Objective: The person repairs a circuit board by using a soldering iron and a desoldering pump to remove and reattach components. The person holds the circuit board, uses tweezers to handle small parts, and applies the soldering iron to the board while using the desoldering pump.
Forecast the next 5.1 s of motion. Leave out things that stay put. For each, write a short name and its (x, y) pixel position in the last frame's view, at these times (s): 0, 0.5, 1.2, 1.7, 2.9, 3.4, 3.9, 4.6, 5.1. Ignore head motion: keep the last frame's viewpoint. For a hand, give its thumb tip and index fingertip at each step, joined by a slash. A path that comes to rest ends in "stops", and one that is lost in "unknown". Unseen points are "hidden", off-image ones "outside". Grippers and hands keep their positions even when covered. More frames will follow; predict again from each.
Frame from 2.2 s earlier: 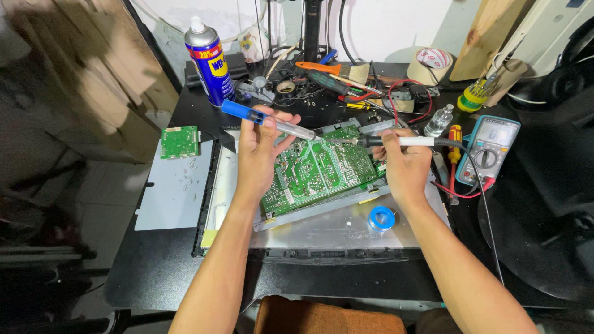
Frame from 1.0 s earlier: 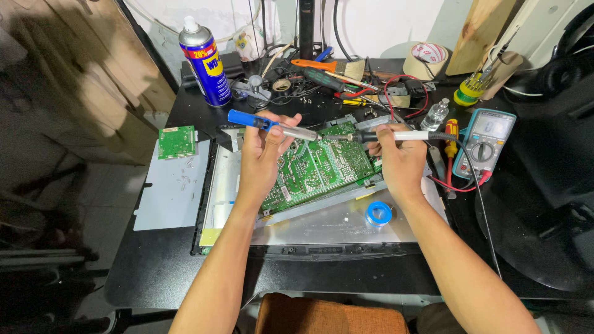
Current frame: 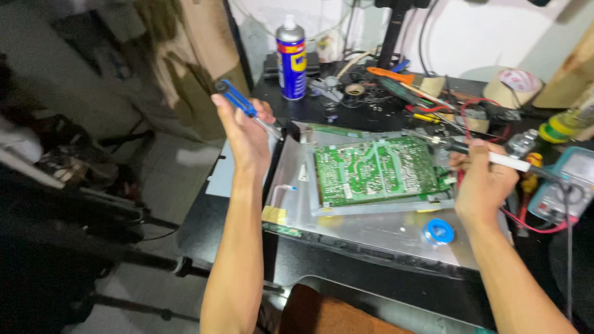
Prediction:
blue and silver desoldering pump: (254, 114) (225, 119) (228, 118) (238, 118) (365, 129) (363, 126) (363, 125) (388, 154) (361, 129)
soldering iron with white handle: (478, 154) (482, 146) (482, 147) (481, 146) (452, 164) (451, 169) (452, 166) (467, 166) (467, 158)
left hand: (211, 101)/(256, 113) (219, 111)/(231, 117) (221, 108)/(231, 113) (220, 108)/(229, 113) (342, 113)/(346, 118) (339, 105)/(345, 112) (339, 104)/(344, 110) (417, 154)/(413, 153) (377, 140)/(372, 142)
right hand: (477, 143)/(469, 145) (483, 142)/(476, 146) (481, 143)/(475, 147) (479, 144)/(479, 136) (419, 164)/(439, 154) (417, 166)/(438, 159) (412, 168)/(438, 155) (430, 161)/(453, 152) (432, 159)/(449, 153)

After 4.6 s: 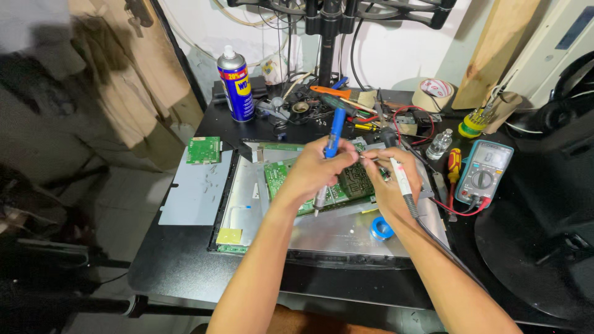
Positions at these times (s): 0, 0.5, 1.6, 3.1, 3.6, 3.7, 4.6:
blue and silver desoldering pump: (329, 161) (302, 141) (256, 122) (281, 133) (287, 136) (287, 136) (293, 138)
left hand: (353, 158)/(350, 156) (317, 149)/(314, 152) (263, 114)/(264, 102) (276, 127)/(277, 124) (283, 130)/(282, 127) (284, 130)/(283, 128) (294, 135)/(291, 129)
right hand: (365, 162)/(382, 151) (368, 160)/(380, 153) (393, 150)/(396, 131) (385, 154)/(381, 155) stops

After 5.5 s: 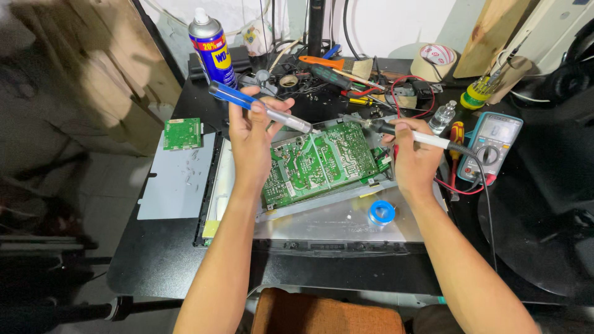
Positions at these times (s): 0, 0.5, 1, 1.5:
blue and silver desoldering pump: (265, 109) (222, 120) (135, 128) (169, 112)
soldering iron with white handle: (410, 135) (407, 131) (404, 119) (404, 132)
left hand: (260, 103)/(260, 91) (148, 109)/(212, 123) (96, 112)/(134, 125) (161, 100)/(162, 93)

